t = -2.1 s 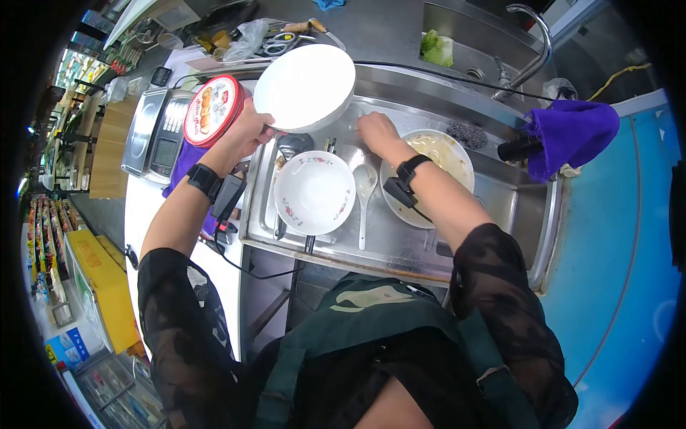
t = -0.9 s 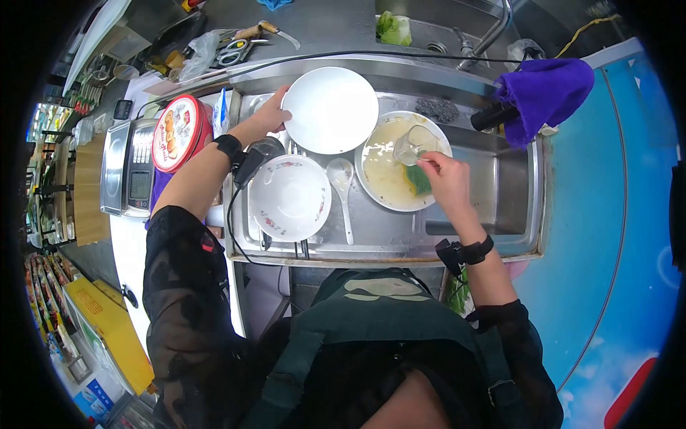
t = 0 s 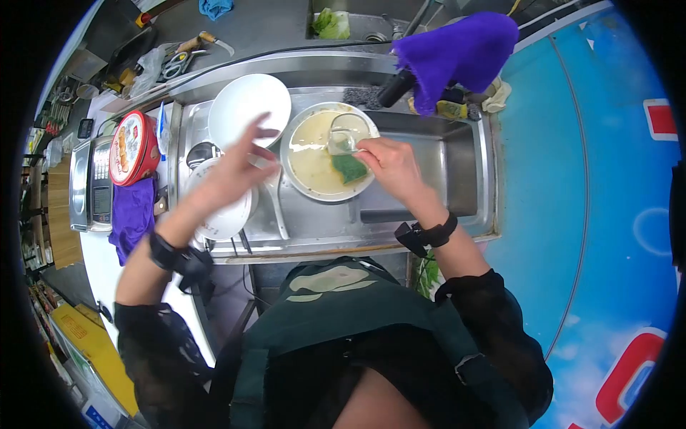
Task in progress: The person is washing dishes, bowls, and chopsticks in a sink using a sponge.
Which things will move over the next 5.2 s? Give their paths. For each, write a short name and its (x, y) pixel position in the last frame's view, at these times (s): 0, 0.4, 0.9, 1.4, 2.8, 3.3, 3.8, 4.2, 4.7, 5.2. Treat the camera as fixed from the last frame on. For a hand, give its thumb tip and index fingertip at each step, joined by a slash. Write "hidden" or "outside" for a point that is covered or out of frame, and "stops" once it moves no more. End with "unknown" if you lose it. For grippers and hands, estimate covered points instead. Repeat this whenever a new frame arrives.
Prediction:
small clear glass cup: (347, 134) (361, 129) (368, 115) (369, 117) (356, 121) (359, 134) (356, 132) (361, 127) (362, 122) (362, 119)
left hand: (287, 165)/(279, 109) (375, 153)/(362, 121) (379, 136)/(363, 104) (379, 132)/(361, 104) (355, 107)/(355, 114) (335, 113)/(350, 121) (332, 120)/(348, 127) (339, 116)/(346, 125) (338, 111)/(357, 116) (359, 109)/(351, 109)
right hand: (362, 154)/(365, 146) (477, 98)/(478, 99) (479, 84)/(468, 90) (425, 115)/(427, 106) (366, 115)/(357, 116) (395, 130)/(392, 124) (483, 93)/(474, 91) (482, 88)/(472, 89) (453, 101)/(460, 92) (365, 115)/(354, 114)

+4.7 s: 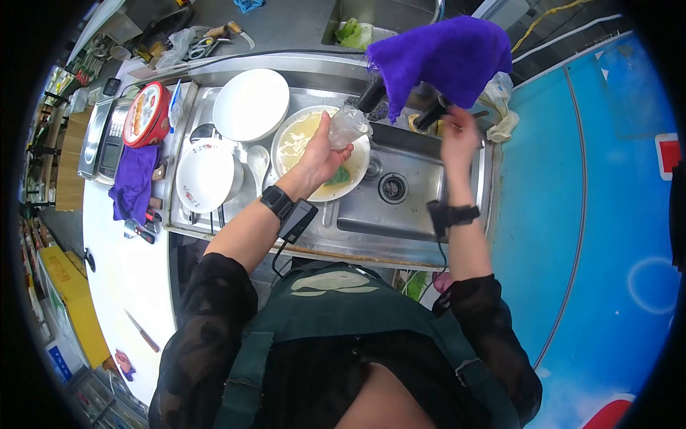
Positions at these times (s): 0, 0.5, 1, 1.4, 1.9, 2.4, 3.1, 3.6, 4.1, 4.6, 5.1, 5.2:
small clear glass cup: (348, 127) (347, 124) (350, 127) (351, 124) (343, 127) (329, 131) (248, 101) (252, 111) hidden hidden hidden hidden
large white deep plate: (320, 153) (320, 153) (320, 153) (320, 153) (320, 153) (320, 153) (320, 153) (320, 153) (320, 153) (321, 159) (334, 173) (335, 172)
green and yellow sponge: (338, 174) (338, 174) (338, 174) (338, 174) (338, 174) (338, 174) (321, 149) (327, 158) (327, 158) (314, 182) (368, 183) (373, 165)
left hand: (325, 113)/(345, 121) (344, 112)/(339, 113) (341, 109)/(346, 121) (354, 115)/(348, 114) (332, 106)/(343, 121) (325, 118)/(322, 123) (263, 108)/(239, 99) (266, 117)/(242, 114) (276, 145)/(249, 128) (308, 198)/(296, 180) (312, 210)/(300, 181) (311, 209)/(301, 180)
right hand: (444, 119)/(454, 110) (349, 119)/(340, 117) (347, 126)/(342, 124) (355, 117)/(349, 120) (343, 130)/(343, 128) (356, 143)/(358, 128) (326, 168)/(316, 156) (385, 142)/(389, 131) (405, 138)/(419, 118) (319, 197)/(313, 183) (366, 190)/(370, 183) (369, 173)/(375, 163)

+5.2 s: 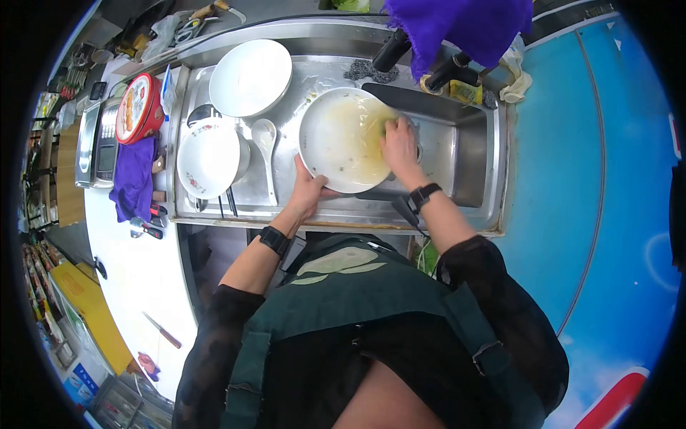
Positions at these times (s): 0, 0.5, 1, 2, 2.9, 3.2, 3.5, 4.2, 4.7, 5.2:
large white deep plate: (349, 139) (371, 130) (405, 138) (415, 128) (489, 141) (474, 129) (471, 140) (446, 158) (432, 162) (411, 145)
green and yellow sponge: (388, 129) (333, 129) (416, 130) (404, 147) (464, 161) (529, 130) (493, 122) (447, 143) (402, 132) (427, 146)
left hand: (327, 180)/(313, 151) (347, 166)/(336, 132) (372, 172)/(368, 125) (381, 158)/(380, 107) (451, 146)/(464, 154) (430, 150)/(445, 157) (427, 166)/(447, 177) (423, 170)/(419, 144) (404, 172)/(404, 149) (385, 146)/(376, 126)
right hand: (385, 138)/(391, 127) (337, 135)/(337, 123) (417, 140)/(417, 131) (406, 156)/(404, 146) (458, 178)/(463, 162) (531, 150)/(530, 127) (504, 115)/(491, 105) (453, 134)/(440, 130) (407, 144)/(405, 119) (432, 146)/(432, 132)

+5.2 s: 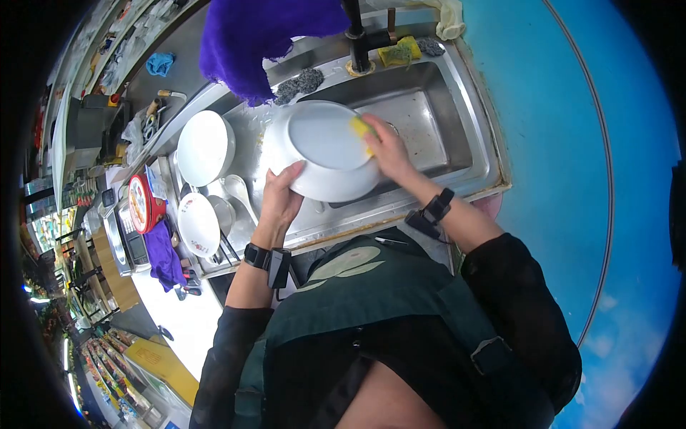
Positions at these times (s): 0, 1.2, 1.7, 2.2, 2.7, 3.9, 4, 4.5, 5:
large white deep plate: (324, 150) (258, 220) (239, 229) (226, 203) (221, 221) (278, 158) (279, 156) (280, 145) (280, 145)
green and yellow sponge: (363, 134) (250, 136) (265, 130) (280, 124) (251, 122) (405, 66) (401, 48) (400, 45) (344, 115)
left hand: (300, 164)/(295, 146) (263, 256)/(255, 234) (248, 275)/(237, 251) (241, 247)/(234, 231) (240, 264)/(228, 249) (288, 199)/(289, 191) (292, 195)/(293, 188) (292, 183)/(291, 174) (273, 107)/(276, 104)
right hand: (364, 133)/(363, 118) (259, 135)/(247, 128) (291, 170)/(283, 177) (288, 122)/(277, 120) (258, 118)/(248, 116) (398, 36)/(398, 43) (390, 12)/(396, 22) (391, 6)/(399, 20) (349, 84)/(332, 98)

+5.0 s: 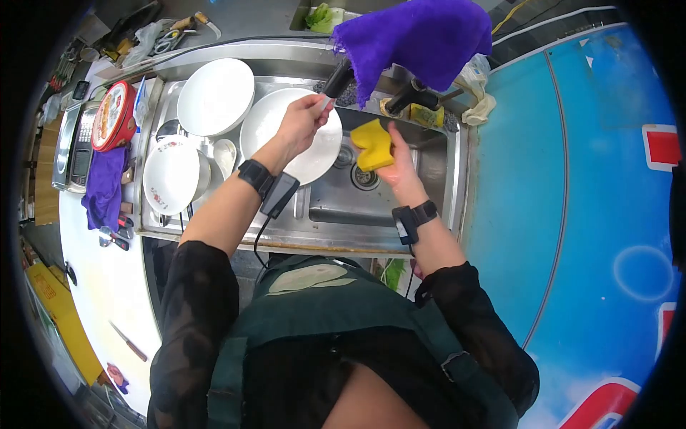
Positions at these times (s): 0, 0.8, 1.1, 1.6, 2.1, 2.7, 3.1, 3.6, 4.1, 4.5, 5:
green and yellow sponge: (372, 145) (317, 126) (328, 130) (330, 133) (332, 110) (323, 118) (332, 108) (326, 104) (367, 124) (394, 140) (345, 162)
left hand: (322, 103)/(328, 102) (274, 175)/(276, 178) (281, 180)/(282, 182) (275, 183)/(276, 185) (278, 184)/(279, 186) (278, 182)/(280, 184) (280, 184)/(281, 186) (278, 187)/(279, 189) (285, 188)/(287, 190) (289, 190)/(290, 192) (344, 170)/(342, 155)
right hand: (392, 123)/(370, 125) (302, 116)/(306, 96) (311, 111)/(317, 112) (307, 132)/(317, 114) (311, 107)/(320, 112) (311, 117)/(313, 95) (329, 94)/(318, 89) (317, 77)/(314, 89) (318, 89)/(321, 109) (402, 125)/(394, 116) (351, 161)/(357, 138)

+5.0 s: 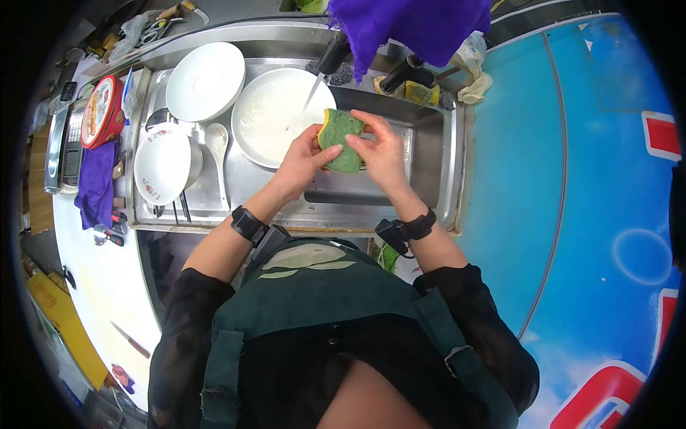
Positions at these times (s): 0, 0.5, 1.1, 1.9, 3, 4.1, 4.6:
green and yellow sponge: (341, 140) (340, 143) (328, 146) (339, 159) (416, 94) hidden hidden
left hand: (340, 148)/(338, 133) (337, 152)/(335, 133) (324, 151)/(319, 127) (336, 157)/(336, 159) (200, 247)/(205, 245) (244, 187)/(243, 183) (234, 265)/(239, 260)
right hand: (347, 139)/(352, 115) (359, 146)/(359, 137) (353, 149)/(357, 148) (356, 149)/(355, 140) (432, 129)/(432, 126) (285, 244)/(288, 238) (288, 152)/(285, 149)

